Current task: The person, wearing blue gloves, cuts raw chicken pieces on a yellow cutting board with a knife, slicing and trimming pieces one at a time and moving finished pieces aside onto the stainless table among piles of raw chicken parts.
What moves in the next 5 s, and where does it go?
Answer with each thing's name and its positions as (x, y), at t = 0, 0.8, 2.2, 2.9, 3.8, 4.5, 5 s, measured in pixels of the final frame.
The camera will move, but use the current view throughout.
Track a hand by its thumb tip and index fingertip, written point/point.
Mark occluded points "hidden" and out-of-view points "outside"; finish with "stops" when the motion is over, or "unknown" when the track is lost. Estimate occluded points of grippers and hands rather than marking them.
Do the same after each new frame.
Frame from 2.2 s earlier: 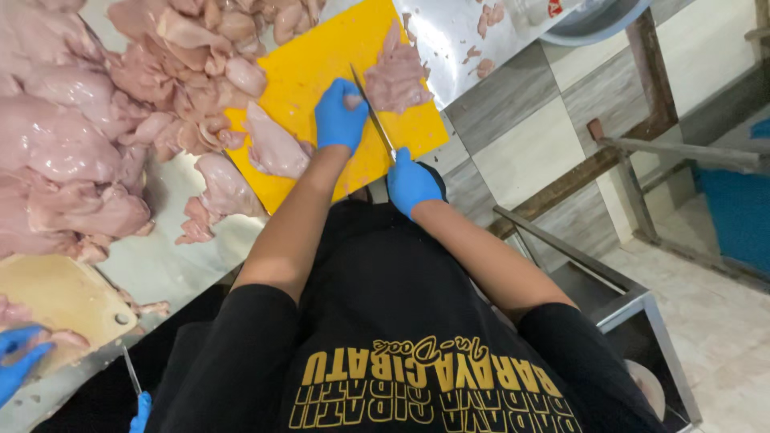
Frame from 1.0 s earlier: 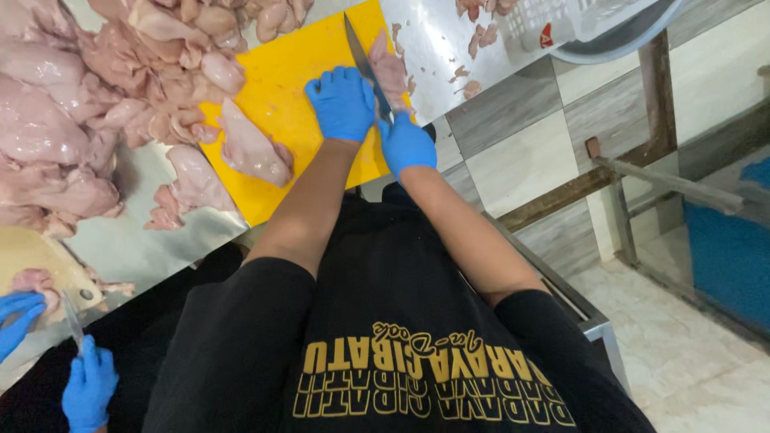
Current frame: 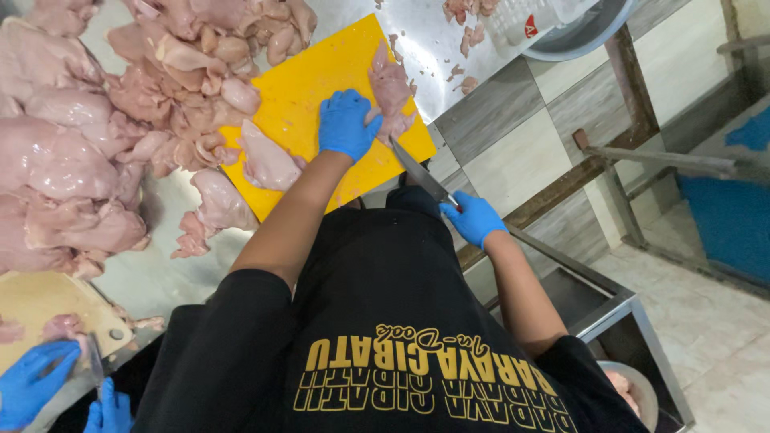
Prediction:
kitchen knife with red handle: (423, 178) (403, 155) (428, 138) (412, 121) (360, 83) (442, 69) (369, 19)
flat raw chicken fillet: (389, 91) (391, 84) (367, 96) (378, 95) (369, 92) (353, 101) (325, 105)
small chicken trimming: hidden hidden hidden hidden (386, 84) (386, 84) (346, 45)
thin raw chicken slice: (373, 117) (237, 29) hidden hidden hidden hidden hidden
left hand: (379, 119)/(367, 112) (232, 43)/(238, 39) (356, 110)/(341, 113) (377, 90)/(361, 94) (371, 111)/(361, 94) (353, 86)/(342, 103) (313, 88)/(314, 82)
right hand: (442, 207)/(453, 201) (421, 197)/(431, 190) (433, 183)/(442, 176) (422, 167)/(432, 159) (392, 127)/(398, 119) (416, 126)/(440, 110) (345, 37)/(356, 32)

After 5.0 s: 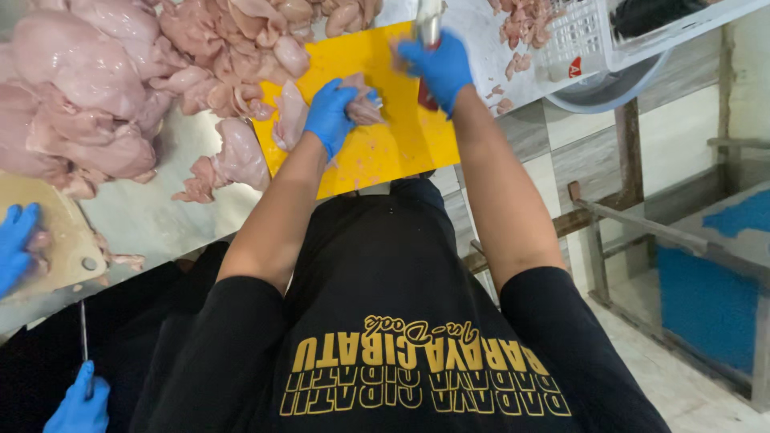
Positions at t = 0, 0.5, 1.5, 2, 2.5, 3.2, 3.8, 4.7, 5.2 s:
kitchen knife with red handle: (428, 36) (468, 126) (460, 170) (447, 171) (440, 145) (423, 148) (423, 115) (409, 120) (399, 174)
raw chicken breast: (289, 117) (289, 117) (289, 117) (289, 117) (408, 116) (417, 110) (431, 110) (431, 104) (424, 106)
left hand: (357, 84)/(358, 79) (309, 27)/outside (288, 68)/(290, 46) (324, 13)/(305, 4) (404, 127)/(396, 119) (384, 93)/(375, 95) (402, 98)/(395, 99) (401, 92)/(393, 96) (398, 86)/(388, 89)
right hand: (403, 46)/(412, 44) (446, 167)/(452, 160) (442, 212)/(450, 205) (440, 205)/(448, 216) (437, 186)/(439, 193) (420, 190)/(429, 190) (412, 157)/(422, 160) (398, 147)/(404, 153) (405, 207)/(417, 203)

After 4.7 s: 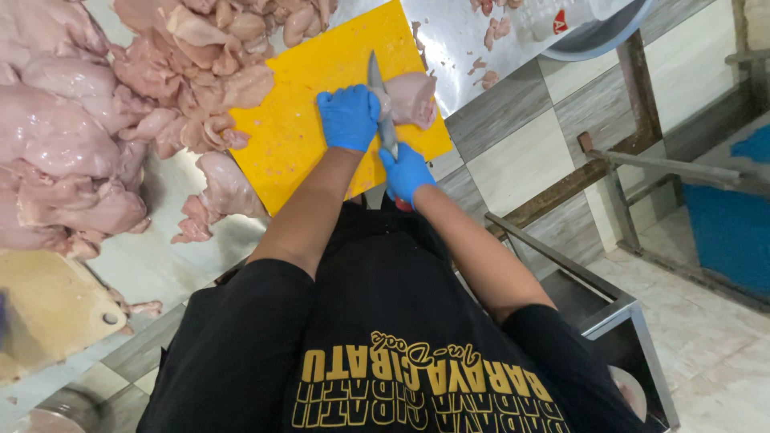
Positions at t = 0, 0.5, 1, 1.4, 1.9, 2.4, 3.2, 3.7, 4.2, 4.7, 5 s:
kitchen knife with red handle: (385, 120) (386, 177) (415, 148) (378, 131) (413, 132) (406, 88) (401, 96) (388, 94) (405, 181) (441, 150) (398, 128)
thin raw chicken slice: hidden hidden hidden hidden hidden hidden hidden hidden hidden (364, 82) (361, 103)
left hand: (372, 93)/(364, 99) (367, 89)/(358, 93) (349, 90)/(341, 90) (346, 94)/(337, 93) (346, 66)/(342, 68) (387, 100)/(380, 97) (384, 100)/(378, 95) (383, 104)/(376, 98) (383, 95)/(375, 96) (357, 82)/(356, 81) (353, 94)/(355, 106)
right hand: (379, 151)/(387, 155) (398, 210)/(410, 203) (420, 188)/(433, 189) (392, 171)/(400, 160) (419, 175)/(428, 178) (409, 135)/(419, 136) (404, 145)/(409, 149) (394, 143)/(406, 146) (416, 212)/(429, 213) (444, 200)/(447, 199) (404, 177)/(413, 177)

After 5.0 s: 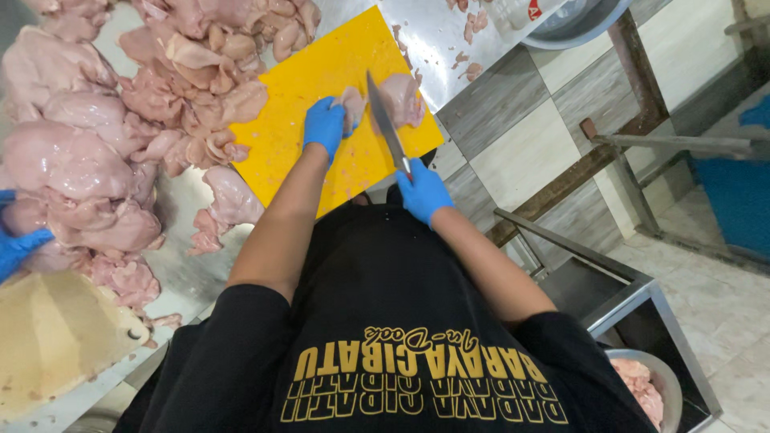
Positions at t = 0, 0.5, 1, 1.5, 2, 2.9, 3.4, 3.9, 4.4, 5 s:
kitchen knife with red handle: (389, 129) (380, 122) (362, 142) (400, 111) (411, 115) (413, 130) (390, 82) (408, 134) (392, 127) (430, 192)
thin raw chicken slice: (351, 108) (333, 126) (334, 136) hidden hidden hidden hidden hidden hidden hidden
left hand: (342, 100)/(346, 112) (328, 119)/(325, 124) (326, 133)/(325, 141) (276, 48)/(245, 35) (384, 92)/(376, 94) (387, 103)/(382, 98) (386, 101)/(381, 93) (388, 100)/(383, 96) (381, 100)/(374, 100) (385, 117)/(379, 97)
right hand: (398, 176)/(408, 175) (393, 164)/(406, 161) (385, 183)/(395, 173) (410, 156)/(421, 145) (423, 162)/(437, 162) (416, 174)/(429, 171) (398, 130)/(409, 119) (412, 173)/(425, 173) (395, 165)/(407, 162) (453, 221)/(462, 221)

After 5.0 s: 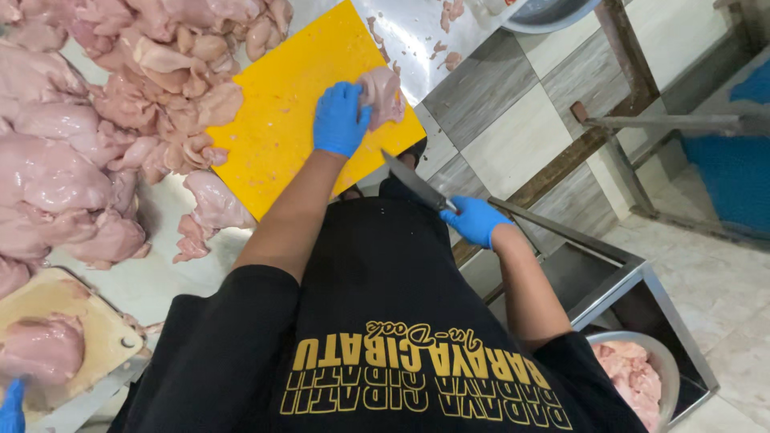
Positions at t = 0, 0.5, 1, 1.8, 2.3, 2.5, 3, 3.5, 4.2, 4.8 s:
kitchen knife with red handle: (419, 185) (387, 96) (343, 110) (363, 131) (334, 126) (361, 122) (422, 132) (437, 106) (380, 115) (372, 125)
raw chicken breast: (380, 96) (331, 81) (331, 81) (331, 81) (331, 81) (331, 81) (349, 92) (359, 93) stops
thin raw chicken slice: hidden (336, 106) (338, 118) (261, 91) (250, 107) hidden hidden hidden hidden hidden
left hand: (368, 112)/(361, 91) (327, 93)/(331, 95) (332, 109)/(335, 113) (270, 81)/(268, 91) (233, 92)/(231, 90) (264, 54)/(243, 49) (344, 95)/(335, 78) (338, 89)/(328, 87) (356, 105)/(342, 97) (352, 109)/(345, 103)
right hand: (442, 214)/(452, 213) (397, 163)/(407, 153) (369, 144)/(373, 138) (388, 172)/(399, 164) (366, 165)/(376, 155) (385, 165)/(394, 157) (426, 173)/(429, 174) (433, 151)/(436, 153) (397, 156)/(403, 160) (387, 163)/(401, 160)

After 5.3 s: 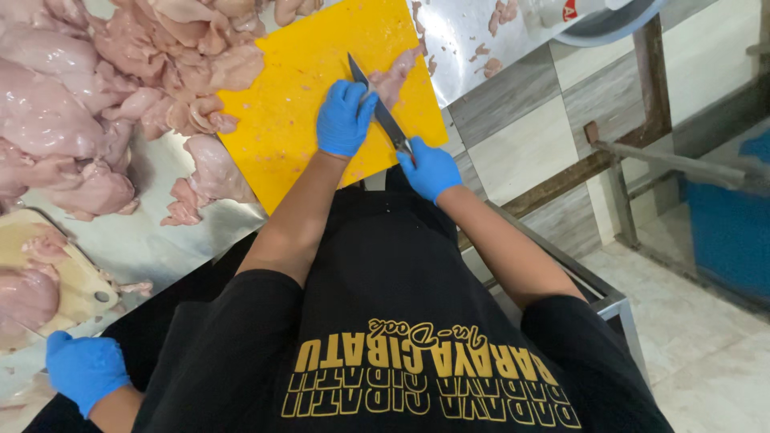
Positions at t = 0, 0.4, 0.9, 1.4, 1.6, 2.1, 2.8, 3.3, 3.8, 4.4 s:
kitchen knife with red handle: (383, 114) (392, 112) (364, 88) (363, 80) (385, 113) (432, 171) (394, 103) (423, 115) (449, 112) (441, 114)
raw chicken breast: (391, 81) (394, 76) (391, 81) (392, 83) (391, 80) (387, 82) (394, 74) (394, 78) (396, 70) (344, 78)
left hand: (371, 98)/(361, 91) (363, 87)/(358, 93) (358, 85)/(353, 92) (359, 89)/(357, 90) (357, 78)/(353, 84) (363, 89)/(347, 85) (321, 85)/(330, 71) (377, 74)/(362, 81) (399, 94)/(374, 84) (319, 66)/(334, 57)
right hand: (398, 155)/(411, 148) (404, 150)/(408, 157) (388, 135)/(398, 127) (384, 132)/(396, 128) (400, 156)/(412, 149) (450, 205)/(462, 204) (408, 153)/(419, 148) (433, 155)/(433, 161) (454, 148)/(450, 157) (445, 154)/(443, 161)

